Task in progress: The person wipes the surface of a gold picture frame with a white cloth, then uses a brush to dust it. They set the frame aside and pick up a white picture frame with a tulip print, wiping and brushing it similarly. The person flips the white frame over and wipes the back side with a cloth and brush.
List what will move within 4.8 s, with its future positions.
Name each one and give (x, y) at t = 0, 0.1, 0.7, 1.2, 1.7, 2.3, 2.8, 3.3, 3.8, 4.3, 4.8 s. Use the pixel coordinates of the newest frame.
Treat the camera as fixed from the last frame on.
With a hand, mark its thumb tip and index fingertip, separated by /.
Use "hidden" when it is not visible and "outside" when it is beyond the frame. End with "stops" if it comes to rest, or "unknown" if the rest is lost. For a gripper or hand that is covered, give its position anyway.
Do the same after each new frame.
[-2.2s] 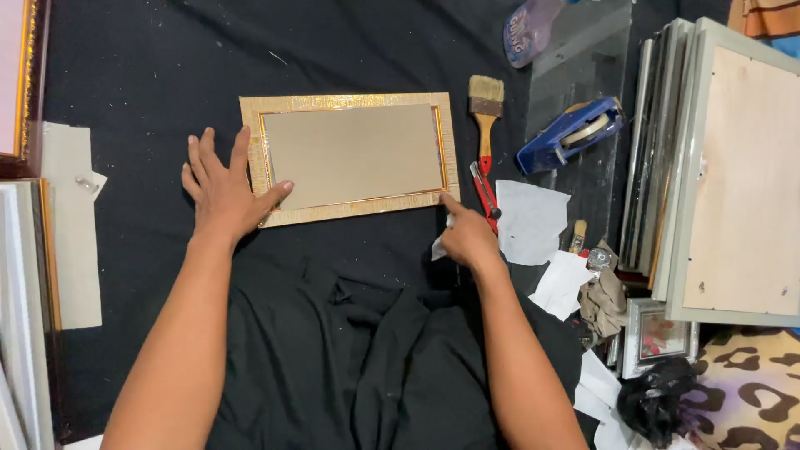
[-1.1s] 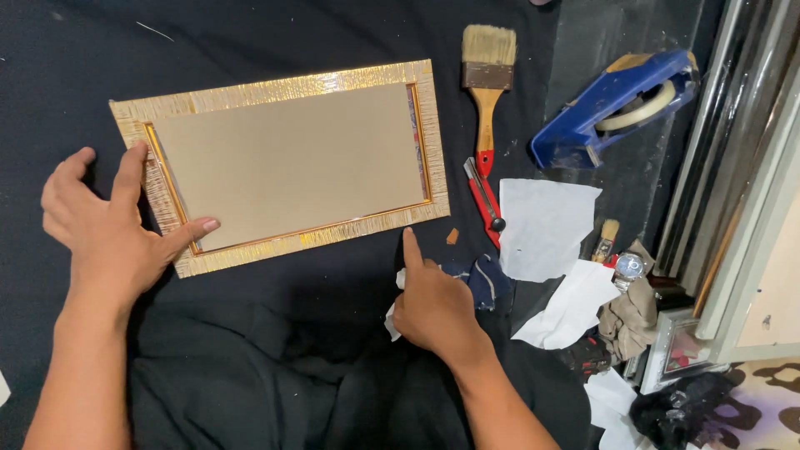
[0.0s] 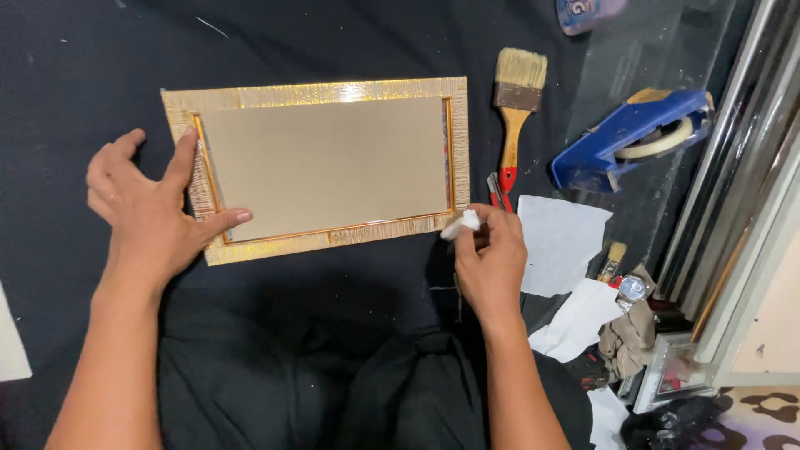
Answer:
gold picture frame: (322, 167) (325, 172) (317, 186) (323, 191) (333, 224) (339, 194) (338, 188) (329, 212) (337, 266) (333, 216) (328, 198)
white wiping cloth: (461, 224) (461, 214) (404, 224) (399, 232) (471, 232) (486, 99) (387, 81) (481, 257) (359, 337) (218, 230) (202, 193)
left hand: (246, 215)/(196, 135) (245, 214)/(197, 135) (233, 200)/(121, 140) (236, 201)/(121, 140) (382, 288)/(359, 227) (381, 277)/(352, 218) (381, 278)/(352, 222) (380, 280)/(353, 220) (358, 338)/(375, 306) (218, 248)/(193, 203) (200, 205)/(180, 194)
right hand: (469, 233)/(465, 212) (465, 226)/(470, 195) (346, 279)/(385, 222) (359, 300)/(379, 235) (421, 276)/(454, 222) (380, 139)/(447, 93) (300, 150)/(352, 95) (427, 295)/(462, 245) (399, 383)/(384, 341) (411, 275)/(453, 218) (404, 262)/(422, 207)

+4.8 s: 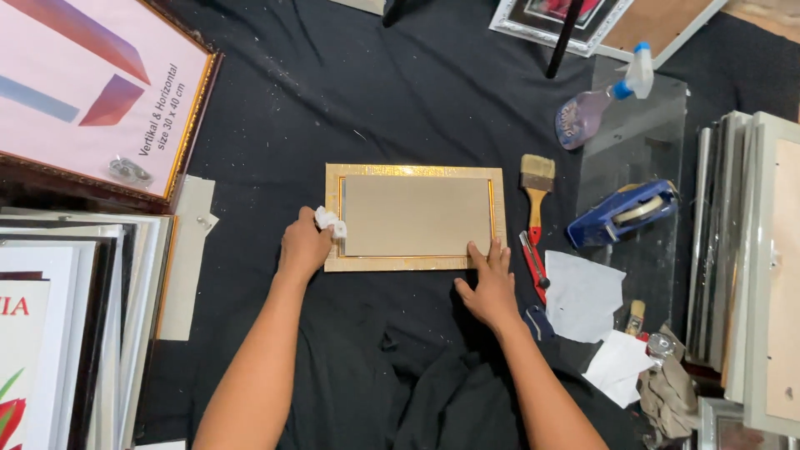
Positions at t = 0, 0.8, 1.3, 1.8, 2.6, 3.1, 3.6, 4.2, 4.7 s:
gold picture frame: (415, 217) (418, 223) (419, 229) (419, 222) (421, 228) (422, 225) (423, 227) (426, 238) (421, 237)
beige cardboard sheet: (416, 216) (416, 216) (416, 216) (417, 221) (424, 226) (424, 228) (428, 228) (428, 236) (423, 235)
white wiping cloth: (330, 222) (332, 215) (329, 242) (334, 235) (345, 253) (344, 221) (347, 220) (373, 282) (442, 269)
left hand: (329, 228)/(315, 223) (333, 222)/(308, 201) (331, 250)/(306, 237) (330, 238)/(319, 228) (343, 257)/(326, 251) (340, 226)/(328, 213) (336, 236)/(336, 222) (400, 327)/(371, 297) (445, 322)/(440, 283)
right hand: (457, 281)/(471, 245) (464, 265)/(490, 244) (470, 277)/(500, 254) (474, 264)/(509, 240) (473, 261)/(514, 240) (448, 265)/(467, 238) (450, 266)/(471, 241) (453, 291)/(488, 241) (444, 275)/(439, 276)

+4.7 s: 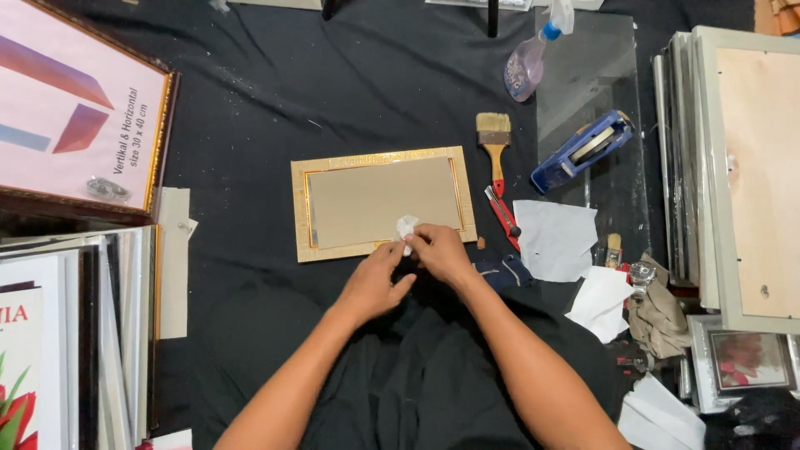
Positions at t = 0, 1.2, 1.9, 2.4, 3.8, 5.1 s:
white wiping cloth: (406, 230) (410, 224) (454, 199) (436, 210) (454, 168) (443, 219)
left hand: (414, 277)/(406, 243) (337, 234)/(289, 195) (343, 220)/(287, 190) (340, 224)/(289, 189) (337, 229)/(291, 190) (332, 226)/(327, 195)
right hand: (410, 236)/(407, 238) (417, 243)/(416, 231) (451, 224)/(461, 209) (418, 240)/(429, 221) (419, 197)/(459, 179) (407, 242)/(449, 231)

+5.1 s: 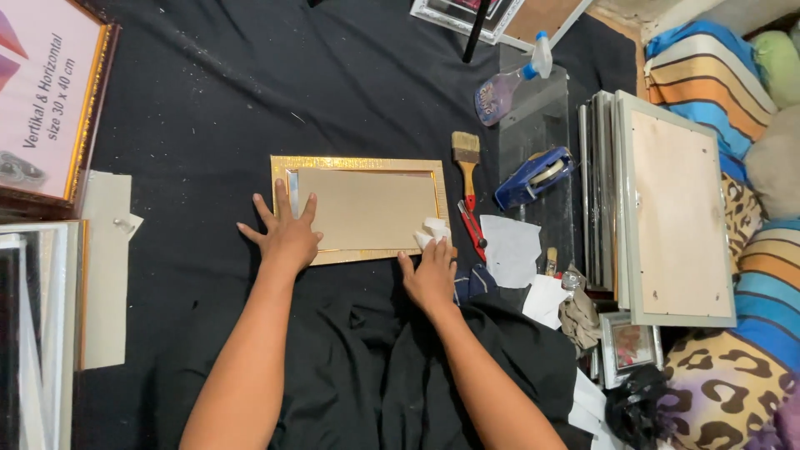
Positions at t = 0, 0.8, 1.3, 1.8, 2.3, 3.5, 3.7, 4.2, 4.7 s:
white wiping cloth: (432, 233) (413, 174) (364, 162) (393, 249) (463, 264) stops
red utility knife: (472, 230) (472, 230) (472, 230) (472, 230) (472, 230) (475, 213) (473, 210) (479, 232) (479, 232)
left hand: (317, 233)/(310, 199) (324, 241)/(309, 200) (317, 245)/(306, 200) (321, 245)/(307, 200) (300, 202)/(261, 179) (310, 200)/(278, 190) (312, 210)/(275, 184) (323, 225)/(298, 186) (320, 225)/(262, 187)
right hand: (400, 253)/(433, 243) (384, 190)/(414, 185) (342, 182)/(368, 174) (382, 294)/(400, 259) (438, 221)/(456, 218) (465, 216)/(481, 217) (466, 216)/(476, 219) (480, 224)/(483, 225) (477, 198)/(475, 192)

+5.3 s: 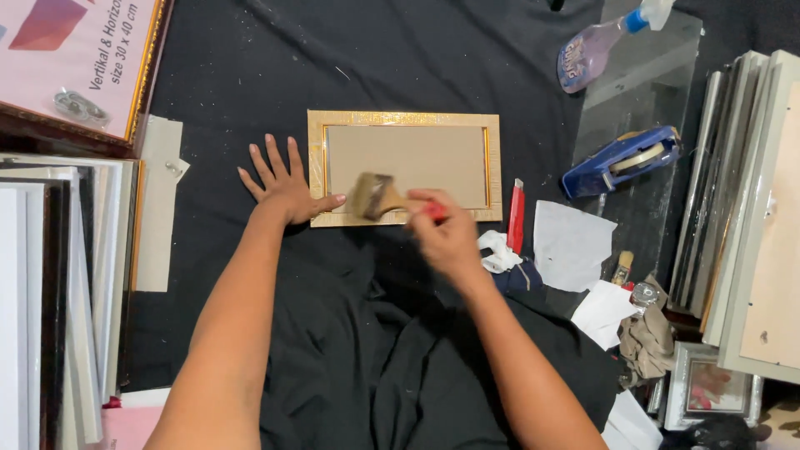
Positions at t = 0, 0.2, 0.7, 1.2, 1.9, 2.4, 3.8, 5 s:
wide paintbrush with red-tipped handle: (390, 200) (446, 203) (533, 173) (544, 162) (516, 159) (431, 125) (377, 192) (541, 155)
right hand: (418, 214)/(411, 194) (463, 201)/(458, 194) (554, 180)/(550, 174) (553, 175)/(552, 164) (535, 173)/(535, 164) (424, 133)/(425, 129) (388, 180)/(388, 181) (567, 181)/(564, 167)

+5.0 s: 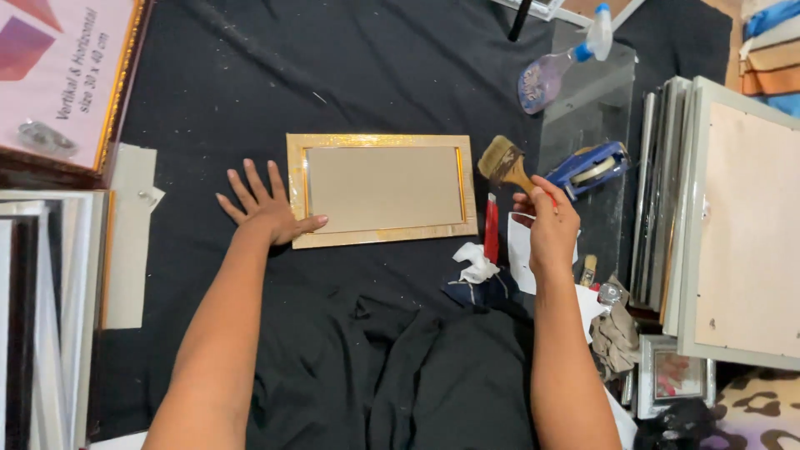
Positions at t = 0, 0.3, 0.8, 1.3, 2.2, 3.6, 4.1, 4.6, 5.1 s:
gold picture frame: (382, 190) (381, 186) (383, 187) (388, 187) (383, 184) (385, 181) (401, 171) (412, 156) (353, 58)
beige cardboard sheet: (385, 189) (385, 189) (385, 189) (385, 189) (391, 181) (391, 185) (404, 175) (419, 158) (364, 59)
left hand: (328, 220)/(270, 165) (328, 219)/(269, 164) (328, 218)/(269, 163) (333, 216)/(273, 161) (308, 169)/(286, 182) (324, 188)/(284, 172) (334, 182)/(297, 168) (342, 164)/(325, 138) (289, 117)/(266, 104)
right hand: (537, 193)/(534, 180) (539, 179)/(527, 173) (488, 189)/(508, 183) (464, 196)/(486, 187) (446, 201)/(475, 196) (430, 196)/(465, 194) (460, 184)/(491, 185) (484, 158)/(515, 158) (398, 133)/(397, 137)

